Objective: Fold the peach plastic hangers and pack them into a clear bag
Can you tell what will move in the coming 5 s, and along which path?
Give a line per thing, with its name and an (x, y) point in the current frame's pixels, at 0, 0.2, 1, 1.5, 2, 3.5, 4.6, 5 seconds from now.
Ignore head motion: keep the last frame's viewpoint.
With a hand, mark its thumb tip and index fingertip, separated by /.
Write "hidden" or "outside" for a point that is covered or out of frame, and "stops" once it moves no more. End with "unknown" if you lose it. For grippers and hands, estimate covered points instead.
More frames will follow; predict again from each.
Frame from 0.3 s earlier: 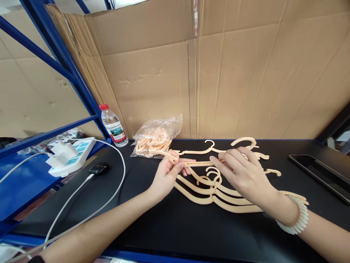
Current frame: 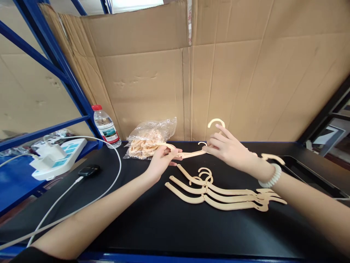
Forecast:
peach plastic hanger: (214, 150) (209, 145) (206, 147) stops
peach hanger end piece: (167, 147) (176, 147) (181, 152) (174, 152) stops
peach hanger end piece: hidden hidden hidden hidden (244, 155) (240, 155) (190, 164) (174, 150)
left hand: (180, 148)/(176, 151) (181, 145)/(180, 148) (177, 142)/(177, 145) (186, 162)/(184, 161) (192, 158)/(193, 156) (188, 169)/(192, 169) (196, 176)/(198, 166) (181, 156)/(178, 157)
right hand: (213, 146)/(205, 150) (209, 141)/(204, 145) (205, 145)/(205, 147) (218, 143)/(212, 143) (290, 148)/(274, 147) (238, 150)/(239, 150) (185, 155)/(189, 157) (189, 167)/(190, 169)

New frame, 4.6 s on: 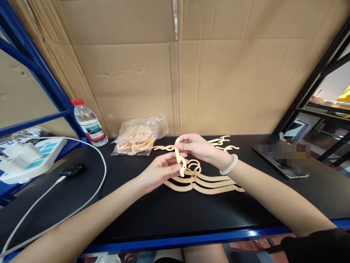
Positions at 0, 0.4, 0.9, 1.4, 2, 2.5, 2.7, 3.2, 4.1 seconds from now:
peach plastic hanger: (195, 173) (195, 173) (195, 167) (205, 156) (208, 154) (209, 154) (209, 154) (210, 153) (194, 141)
peach hanger end piece: (179, 157) (163, 145) (156, 145) (161, 145) (165, 148) (163, 148) (159, 149) (156, 152) (168, 149)
left hand: (184, 166)/(186, 157) (170, 149)/(167, 150) (166, 149)/(165, 149) (167, 148)/(166, 153) (171, 152)/(168, 156) (173, 153)/(167, 159) (170, 154)/(166, 158) (171, 154)/(167, 158) (167, 153)/(167, 148)
right hand: (173, 147)/(177, 149) (178, 159)/(178, 162) (191, 165)/(192, 169) (206, 157)/(191, 157) (206, 159)/(194, 156) (206, 159)/(194, 158) (205, 160)/(193, 158) (205, 157)/(193, 156) (192, 140)/(190, 143)

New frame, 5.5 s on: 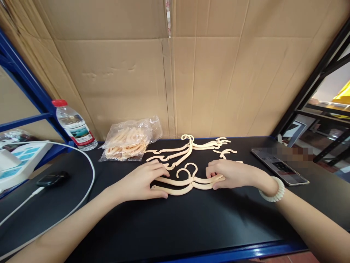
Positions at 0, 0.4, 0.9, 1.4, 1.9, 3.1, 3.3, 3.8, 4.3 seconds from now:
peach plastic hanger: (193, 179) (194, 180) (194, 180) (194, 180) (194, 180) (197, 169) (200, 162) (207, 150) (211, 151)
peach hanger end piece: (223, 155) (223, 155) (223, 155) (220, 149) (174, 183) (144, 154) (139, 151) (148, 158) (147, 157)
left hand: (168, 192)/(169, 178) (168, 187)/(171, 178) (166, 178)/(170, 175) (167, 177)/(171, 174) (176, 178)/(184, 182) (159, 159)/(157, 159) (154, 153)/(152, 159) (162, 164)/(159, 166) (161, 164)/(156, 167)
right hand: (216, 189)/(216, 184) (227, 147)/(222, 150) (228, 151)/(225, 153) (225, 147)/(228, 149) (187, 166)/(188, 168) (195, 169)/(200, 170) (198, 161)/(203, 163) (207, 151)/(208, 152) (210, 155)/(210, 152)

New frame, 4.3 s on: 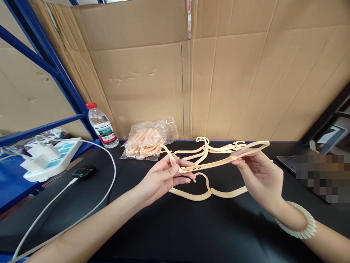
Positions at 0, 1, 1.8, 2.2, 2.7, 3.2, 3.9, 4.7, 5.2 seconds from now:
peach plastic hanger: (235, 156) (234, 164) (230, 161) (223, 148) (212, 147) (215, 153) stops
peach hanger end piece: (171, 158) (165, 161) (158, 164) (172, 151) (179, 160) (188, 163) (188, 163) (188, 163) hidden
peach hanger end piece: (252, 159) (252, 159) (252, 159) (252, 159) (252, 159) (252, 159) (249, 158) (254, 158) (205, 163)
left hand: (182, 165)/(177, 168) (184, 166)/(170, 169) (186, 168)/(170, 167) (176, 155)/(169, 150) (179, 165)/(177, 158) (178, 168)/(183, 167) (183, 174)/(187, 174) (182, 172)/(186, 173) (198, 184)/(201, 179)
right hand: (233, 159)/(233, 157) (230, 169)/(231, 167) (227, 164)/(230, 165) (221, 145)/(223, 147) (212, 142)/(214, 145) (235, 135)/(233, 138) (248, 159)/(243, 158) (244, 156)/(243, 161) (205, 165)/(205, 167)

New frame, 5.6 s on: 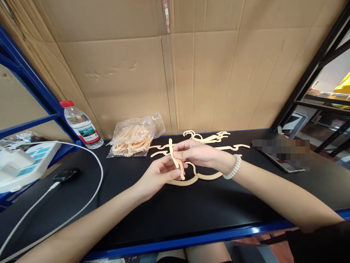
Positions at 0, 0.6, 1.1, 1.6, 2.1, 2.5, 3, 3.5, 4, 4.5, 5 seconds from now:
peach plastic hanger: (197, 175) (198, 178) (202, 173) (205, 161) (207, 155) (208, 154) (208, 155) stops
peach hanger end piece: (176, 159) (159, 147) (155, 149) (155, 146) (155, 147) (155, 147) (159, 149) (161, 150) (160, 152) (157, 153) (158, 151)
left hand: (184, 171)/(186, 162) (167, 151)/(165, 153) (164, 151)/(162, 154) (161, 151)/(161, 144) (164, 152)/(164, 156) (164, 154)/(160, 157) (167, 157)/(165, 159) (169, 160)/(164, 162) (169, 160)/(163, 163) (168, 160)/(160, 163) (168, 156)/(164, 159)
right hand: (171, 159)/(176, 162) (196, 184)/(189, 175) (202, 171)/(199, 176) (207, 164)/(203, 169) (207, 156)/(205, 158) (208, 156)/(208, 158) (208, 158)/(208, 157) (208, 159)/(210, 159) (208, 160)/(209, 161) (206, 163)/(208, 165) (209, 162)/(204, 160)

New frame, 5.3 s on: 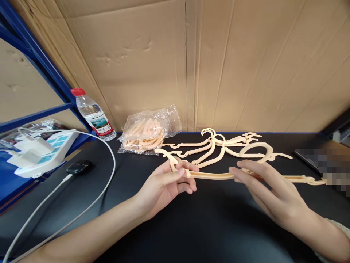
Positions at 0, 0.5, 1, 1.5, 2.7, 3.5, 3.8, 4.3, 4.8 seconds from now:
peach plastic hanger: (246, 175) (249, 173) (252, 172) (254, 178) (257, 178) (249, 174) (240, 168) (230, 172) (225, 171)
peach hanger end piece: (173, 161) (165, 151) (175, 155) (179, 160) (170, 166) (169, 166) (171, 156) (170, 165) (173, 179)
left hand: (189, 171)/(185, 174) (181, 161)/(176, 159) (187, 167)/(186, 171) (189, 173)/(186, 178) (193, 177)/(183, 181) (193, 174)/(182, 178) (181, 157)/(178, 159) (167, 157)/(159, 157) (162, 156)/(156, 154)
right hand: (249, 181)/(230, 173) (252, 179)/(238, 170) (257, 180)/(238, 169) (259, 187)/(243, 174) (258, 186)/(240, 172) (245, 179)/(230, 172) (241, 167)/(228, 169) (226, 173)/(221, 178) (228, 171)/(218, 172)

